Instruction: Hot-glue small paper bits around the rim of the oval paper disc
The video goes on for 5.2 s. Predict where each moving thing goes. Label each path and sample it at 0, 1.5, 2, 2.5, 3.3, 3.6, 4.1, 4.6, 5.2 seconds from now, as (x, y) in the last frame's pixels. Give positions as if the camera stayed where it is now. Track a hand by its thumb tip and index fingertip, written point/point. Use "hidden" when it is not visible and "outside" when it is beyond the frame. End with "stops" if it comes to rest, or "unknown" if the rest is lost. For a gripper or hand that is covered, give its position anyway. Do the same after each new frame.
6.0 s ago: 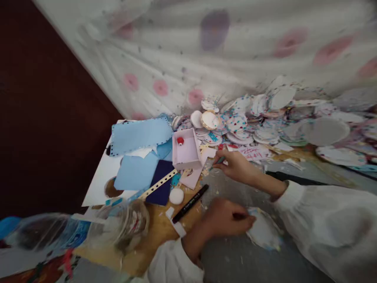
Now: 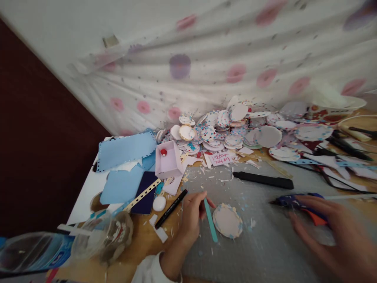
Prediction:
teal tweezers: (210, 218) (250, 187) (248, 189) (247, 190) (248, 188) (251, 187) (247, 186) (233, 183) (244, 189)
oval paper disc with decorated rim: (227, 221) (238, 216) (237, 214) (237, 215) (238, 216) (238, 216) (227, 216) (222, 214) (222, 214)
left hand: (207, 190)/(213, 209) (232, 210)/(231, 209) (233, 211)/(228, 197) (232, 212)/(228, 198) (232, 212)/(227, 198) (232, 210)/(228, 198) (223, 203)/(218, 200) (214, 193)/(216, 200) (214, 191)/(216, 192)
right hand: (288, 213)/(294, 200) (243, 188)/(243, 190) (243, 191)/(240, 191) (242, 193)/(239, 191) (242, 192)/(239, 190) (244, 190)/(241, 188) (238, 185)/(237, 185) (224, 182)/(226, 184) (234, 188)/(234, 188)

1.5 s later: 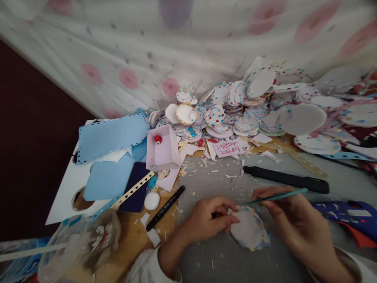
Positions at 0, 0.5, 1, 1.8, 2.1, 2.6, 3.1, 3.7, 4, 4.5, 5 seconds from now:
teal tweezers: (274, 197) (268, 197) (266, 198) (267, 196) (274, 197) (267, 193) (245, 185) (264, 200) (261, 205) (261, 205) (256, 196)
oval paper disc with decorated rim: (249, 228) (248, 226) (247, 226) (248, 226) (248, 226) (233, 225) (227, 221) stops
tiny light blue paper bit: hidden hidden hidden hidden hidden hidden hidden hidden (225, 191) (216, 190) (221, 191)
left hand: (241, 221)/(238, 215) (242, 223)/(235, 199) (242, 222)/(235, 200) (241, 222)/(234, 200) (241, 221)/(234, 201) (230, 211)/(223, 204) (218, 197)/(220, 203) (218, 193)/(220, 193) (219, 194)/(220, 193) (218, 192)/(216, 194) (219, 194)/(220, 196)
right hand: (263, 198)/(261, 200) (260, 199)/(256, 199) (258, 200)/(253, 198) (258, 199)/(254, 197) (261, 199)/(257, 196) (253, 191)/(252, 189) (233, 184)/(234, 184) (248, 196)/(247, 195) (242, 200)/(241, 201) (240, 201)/(242, 201) (241, 193)/(245, 197)

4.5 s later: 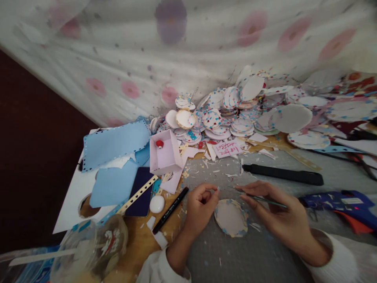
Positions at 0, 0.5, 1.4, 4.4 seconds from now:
teal tweezers: (261, 198) (256, 190) (254, 190) (217, 222)
blue hot glue gun: (343, 206) (343, 206) (343, 206) (293, 181)
left hand: (221, 190)/(219, 193) (222, 192)/(223, 194) (222, 189)/(221, 192) (217, 198)/(209, 210)
right hand: (242, 196)/(244, 196) (241, 188)/(246, 192) (240, 191)/(243, 190) (278, 190)/(294, 187)

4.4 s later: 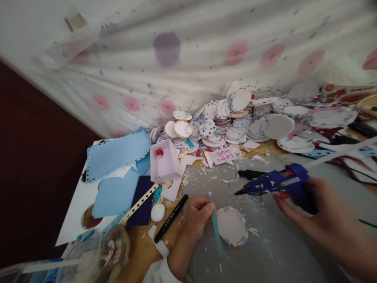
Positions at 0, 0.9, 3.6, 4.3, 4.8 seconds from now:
teal tweezers: (216, 228) (219, 232) hidden (257, 201) (254, 201)
blue hot glue gun: (284, 186) (259, 190) (335, 207) stops
tiny light blue paper bit: (210, 193) (215, 198) hidden (231, 206) (229, 206)
left hand: (215, 204)/(209, 217) (221, 208)/(211, 221) (211, 198)/(213, 215) (225, 218)/(221, 232) (227, 214)/(220, 227)
right hand: (269, 194)/(284, 191) (253, 198)/(261, 193) (217, 218)/(207, 213) (247, 201)/(246, 202) (243, 201)/(245, 204)

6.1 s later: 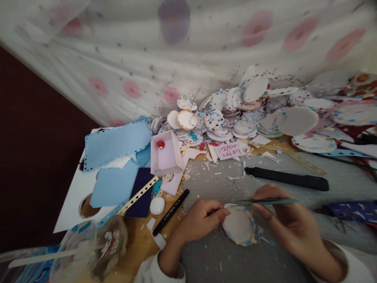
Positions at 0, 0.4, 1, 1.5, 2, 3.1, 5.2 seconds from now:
teal tweezers: (268, 202) (277, 194) (222, 166) (216, 167) (267, 206) (269, 214) (222, 233)
blue hot glue gun: (356, 212) (356, 212) (356, 212) (356, 212) (356, 212) (356, 212) (305, 189)
left hand: (229, 210)/(221, 224) (227, 209)/(220, 223) (204, 188)/(209, 206) (196, 185)/(205, 202) (216, 197)/(220, 201) (224, 202)/(224, 206) (230, 207)/(224, 229)
right hand: (252, 203)/(253, 202) (260, 194)/(260, 190) (214, 167)/(220, 168) (208, 168)/(215, 169) (260, 208)/(268, 217) (255, 210)/(262, 217) (291, 194)/(297, 191)

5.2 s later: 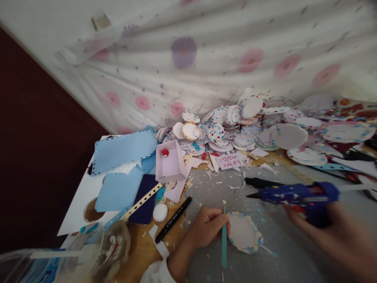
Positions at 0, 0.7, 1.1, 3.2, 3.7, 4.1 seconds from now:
teal tweezers: (224, 238) (227, 236) (226, 238) (286, 268) (292, 211) (296, 203)
blue hot glue gun: (302, 198) (275, 205) (273, 203) (364, 226) stops
tiny pale yellow paper bit: (224, 202) (227, 204) (227, 204) hidden (252, 206) (252, 198)
left hand: (231, 213)/(227, 235) (233, 217)/(229, 238) (234, 217)/(229, 239) (255, 218)/(256, 252) (248, 254)/(225, 221) (240, 238)/(236, 207)
right hand: (288, 202)/(294, 199) (267, 210)/(265, 197) (267, 208)/(264, 196) (297, 267)/(261, 253) (278, 209)/(280, 209) (285, 202)/(285, 200)

